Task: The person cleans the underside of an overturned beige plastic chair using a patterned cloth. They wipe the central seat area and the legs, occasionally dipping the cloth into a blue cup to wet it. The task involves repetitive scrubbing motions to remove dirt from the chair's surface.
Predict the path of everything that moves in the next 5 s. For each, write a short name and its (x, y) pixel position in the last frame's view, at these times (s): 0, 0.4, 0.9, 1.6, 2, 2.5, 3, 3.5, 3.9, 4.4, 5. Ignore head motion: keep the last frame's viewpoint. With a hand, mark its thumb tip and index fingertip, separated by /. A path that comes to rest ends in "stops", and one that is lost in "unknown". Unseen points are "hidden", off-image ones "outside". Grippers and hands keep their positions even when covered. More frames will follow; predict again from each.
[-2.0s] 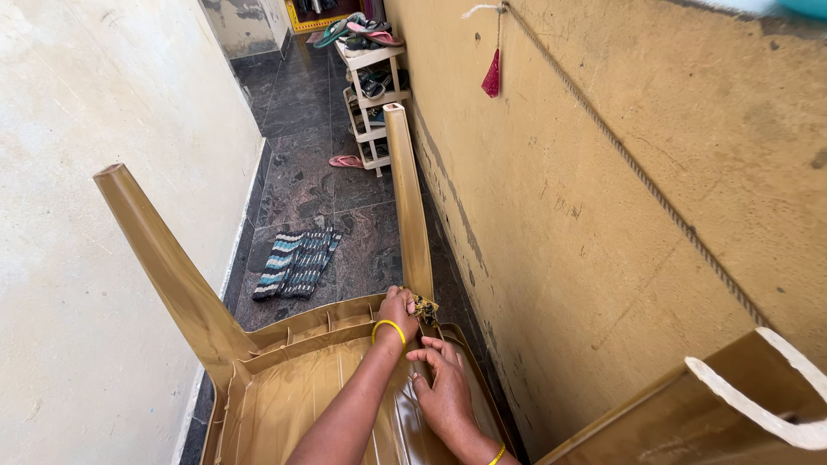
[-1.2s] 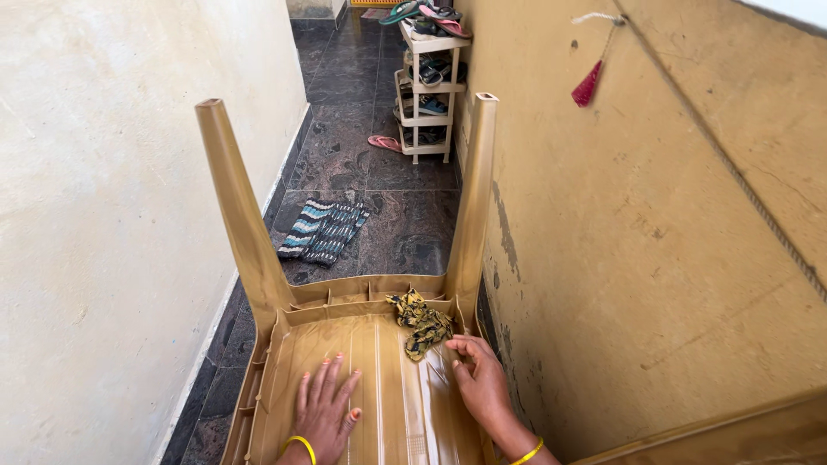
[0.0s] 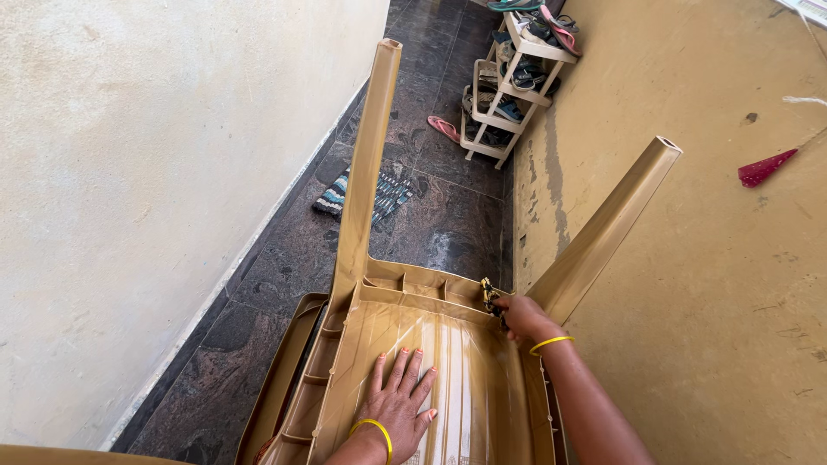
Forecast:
yellow and black patterned cloth: (492, 298) (500, 302) (441, 279) (466, 370) (467, 361) (496, 323) (498, 325) (512, 331) (515, 360) (508, 365) outside
left hand: (433, 412)/(431, 367) (433, 413)/(431, 369) (432, 414)/(430, 368) (434, 416)/(433, 373) (435, 414)/(434, 370) (436, 411)/(435, 367) (436, 410)/(435, 365) (437, 411)/(436, 368) (437, 409)/(435, 365) (438, 406)/(437, 363) (431, 378)/(429, 337)
right hand: (507, 317)/(495, 304) (501, 295)/(502, 296) (450, 296)/(457, 294) (512, 356)/(511, 351) (518, 376)/(523, 373) (525, 315)/(524, 313) (518, 315)/(521, 321) (576, 307)/(563, 307) (528, 337)/(534, 337) (509, 391)/(521, 397) outside

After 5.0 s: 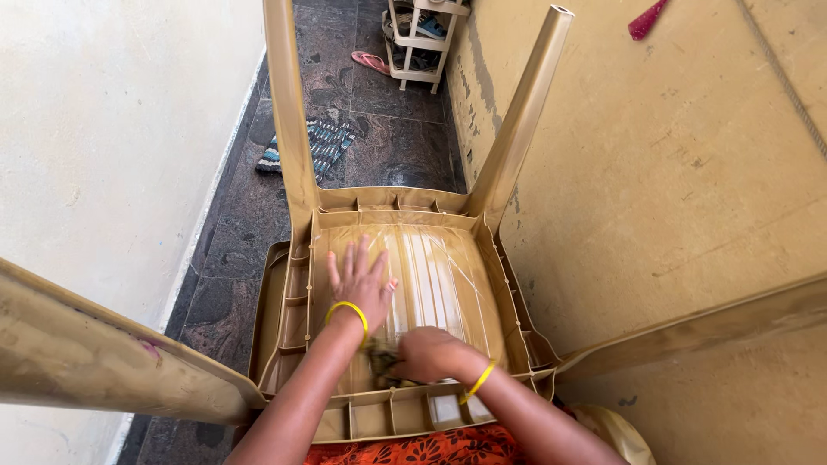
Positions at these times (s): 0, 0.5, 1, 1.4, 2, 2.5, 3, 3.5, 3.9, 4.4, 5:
yellow and black patterned cloth: (384, 363) (446, 268) (424, 251) (332, 230) (396, 351) (394, 314) (459, 282) (428, 329) (406, 195) (365, 209) (436, 213)
left hand: (392, 281)/(382, 248) (303, 261)/(287, 255) (312, 261)/(303, 258) (309, 259)/(303, 256) (310, 256)/(307, 254) (308, 257)/(306, 255) (310, 257)/(306, 256) (311, 260)/(303, 254) (354, 267)/(333, 233) (366, 288)/(348, 260) (365, 290)/(348, 259)
right hand: (396, 372)/(417, 369) (477, 244)/(476, 241) (405, 258)/(431, 237) (317, 279)/(313, 247) (437, 370)/(416, 378) (421, 293)/(403, 279) (483, 326)/(478, 308) (441, 327)/(430, 315) (431, 188)/(427, 179) (375, 209)/(367, 207) (427, 207)/(424, 206)

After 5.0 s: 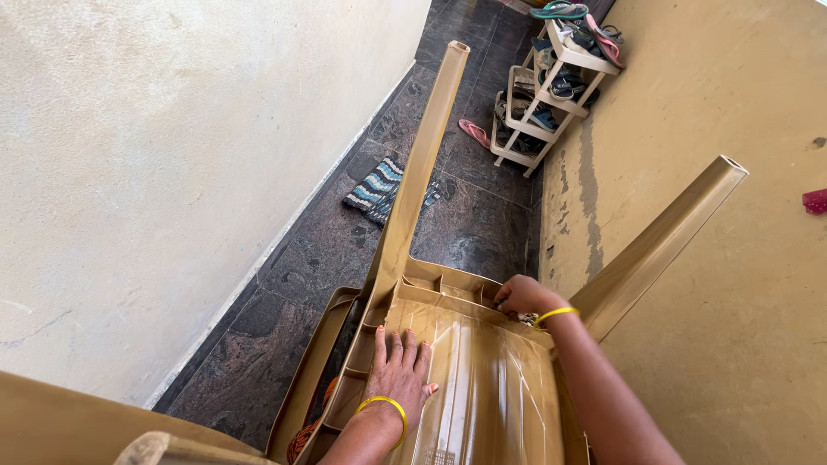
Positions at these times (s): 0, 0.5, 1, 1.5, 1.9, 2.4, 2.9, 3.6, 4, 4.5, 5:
yellow and black patterned cloth: (523, 316) (460, 260) (420, 264) (459, 274) (450, 273) (461, 281) (530, 358) (528, 411) (565, 374) (560, 372) (573, 401)
right hand: (510, 302)/(506, 298) (483, 253)/(477, 246) (427, 281)/(416, 276) (476, 275)/(471, 273) (463, 294)/(448, 286) (476, 294)/(477, 295) (575, 382)/(560, 363) (576, 424)/(574, 411) (590, 381)/(588, 356) (580, 386)/(575, 374) (583, 426)/(585, 404)

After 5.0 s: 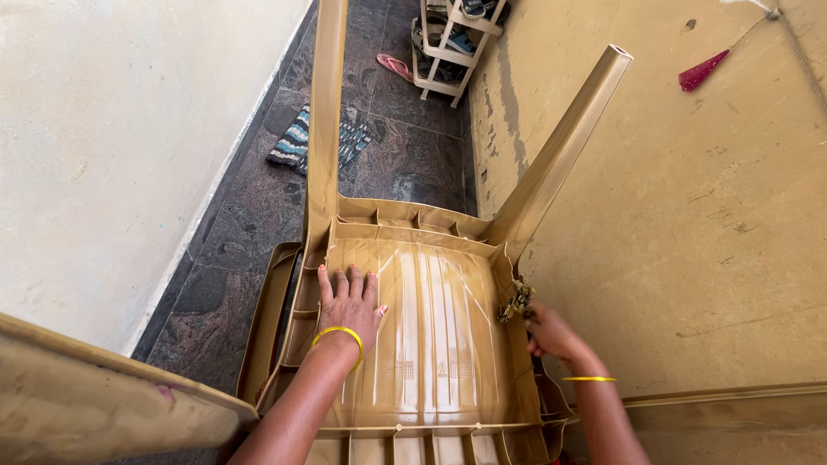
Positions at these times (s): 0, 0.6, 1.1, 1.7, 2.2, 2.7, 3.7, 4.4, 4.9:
yellow and black patterned cloth: (517, 304) (551, 322) (522, 336) (520, 378) (508, 387) (499, 315) (356, 250) (473, 394) (334, 389)
left hand: (382, 308)/(369, 271) (381, 306)/(368, 270) (378, 303)/(365, 268) (375, 302)/(366, 266) (358, 303)/(342, 266) (360, 302)/(341, 272) (350, 271)/(330, 243) (341, 265)/(328, 242) (342, 265)/(329, 242)
right hand: (528, 321)/(528, 304) (561, 332)/(568, 322) (551, 356)/(531, 330) (549, 395)/(544, 392) (533, 385)/(529, 371) (477, 339)/(495, 315) (344, 289)/(335, 272) (498, 415)/(496, 420) (337, 413)/(315, 425)

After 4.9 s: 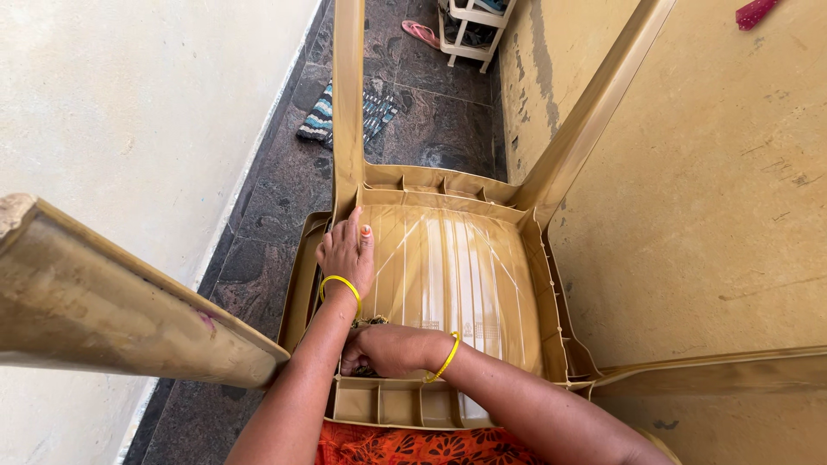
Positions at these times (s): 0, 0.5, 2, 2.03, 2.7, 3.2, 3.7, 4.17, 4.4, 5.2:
yellow and black patterned cloth: (364, 344) (500, 327) (482, 204) (469, 201) (375, 228) (445, 271) (528, 321) (460, 305) (561, 328) (524, 235)
thin dark stick: hidden hidden hidden hidden hidden hidden (519, 265) (523, 261) (525, 257) (535, 260)
left hand: (368, 228)/(356, 207) (377, 233)/(361, 212) (461, 239)/(467, 218) (449, 235)/(454, 213) (350, 252)/(344, 248) (363, 347)/(357, 341) (481, 310)/(480, 306) (444, 338)/(427, 305) (532, 366)/(527, 351) (494, 242)/(498, 221)
right hand: (368, 366)/(348, 376) (518, 337)/(523, 337) (521, 285)/(510, 277) (521, 285)/(509, 277) (524, 289)/(512, 278) (520, 291)/(512, 275) (534, 273)/(524, 263) (537, 265)/(529, 254) (539, 264)/(531, 254) (546, 257)/(539, 251)

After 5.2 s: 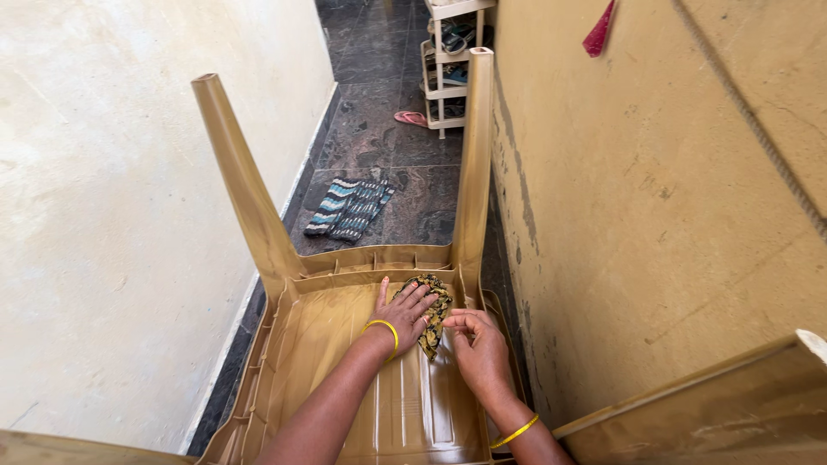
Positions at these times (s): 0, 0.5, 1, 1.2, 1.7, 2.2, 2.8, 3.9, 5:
yellow and black patterned cloth: (430, 310) (295, 312) (319, 388) (335, 418) (440, 433) (369, 396) (300, 336) (463, 411) (426, 436)
thin dark stick: (446, 335) (428, 343) (430, 339) (425, 349) (432, 351) hidden hidden hidden hidden
left hand: (426, 317)/(432, 293) (281, 323)/(293, 303) (301, 416)/(300, 405) (335, 448)/(330, 444) (433, 408)/(438, 406) (284, 347)/(263, 322) (296, 357)/(279, 340) (296, 364)/(275, 343) (293, 356)/(283, 338)
right hand: (457, 329)/(449, 323) (440, 343)/(432, 339) (436, 354)/(430, 351) (434, 356)/(427, 353) (448, 350)/(442, 343) (392, 404)/(376, 376) (292, 382)/(297, 346) (473, 447)/(472, 447) outside/(434, 462)

